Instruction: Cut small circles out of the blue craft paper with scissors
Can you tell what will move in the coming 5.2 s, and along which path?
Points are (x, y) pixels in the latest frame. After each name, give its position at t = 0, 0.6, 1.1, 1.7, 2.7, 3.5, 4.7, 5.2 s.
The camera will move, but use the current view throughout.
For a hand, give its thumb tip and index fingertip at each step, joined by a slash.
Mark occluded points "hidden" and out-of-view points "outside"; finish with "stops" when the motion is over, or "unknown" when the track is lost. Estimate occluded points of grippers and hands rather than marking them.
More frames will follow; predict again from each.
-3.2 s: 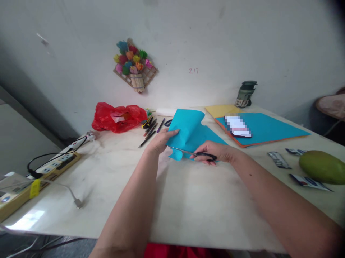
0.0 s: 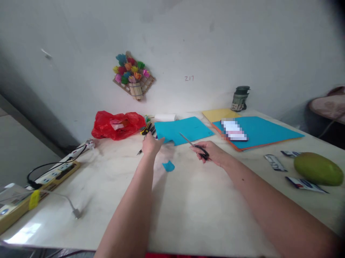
black-handled scissors: (196, 147) (197, 148) (196, 143) (201, 138) (201, 140) (196, 144) (194, 146) (194, 147)
small blue paper piece: (169, 166) (170, 169) (185, 152) (189, 145) (190, 151) (183, 140) stops
left hand: (166, 137)/(159, 132) (172, 169)/(169, 164) (189, 147)/(182, 148) (192, 144)/(186, 146) (191, 149)/(187, 150) (183, 137)/(180, 141) stops
right hand: (191, 148)/(192, 151) (190, 147)/(191, 150) (189, 149)/(191, 143) (193, 143)/(196, 136) (192, 145)/(196, 138) (190, 144)/(192, 147) (189, 149)/(193, 153) (189, 149)/(192, 153)

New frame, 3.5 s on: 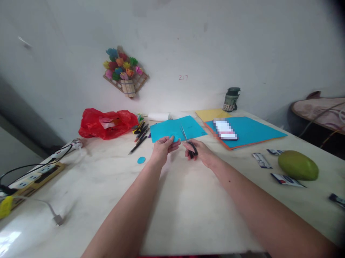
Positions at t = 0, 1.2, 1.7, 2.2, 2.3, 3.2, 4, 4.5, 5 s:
right hand: (183, 144)/(184, 146) (181, 148)/(185, 152) stops

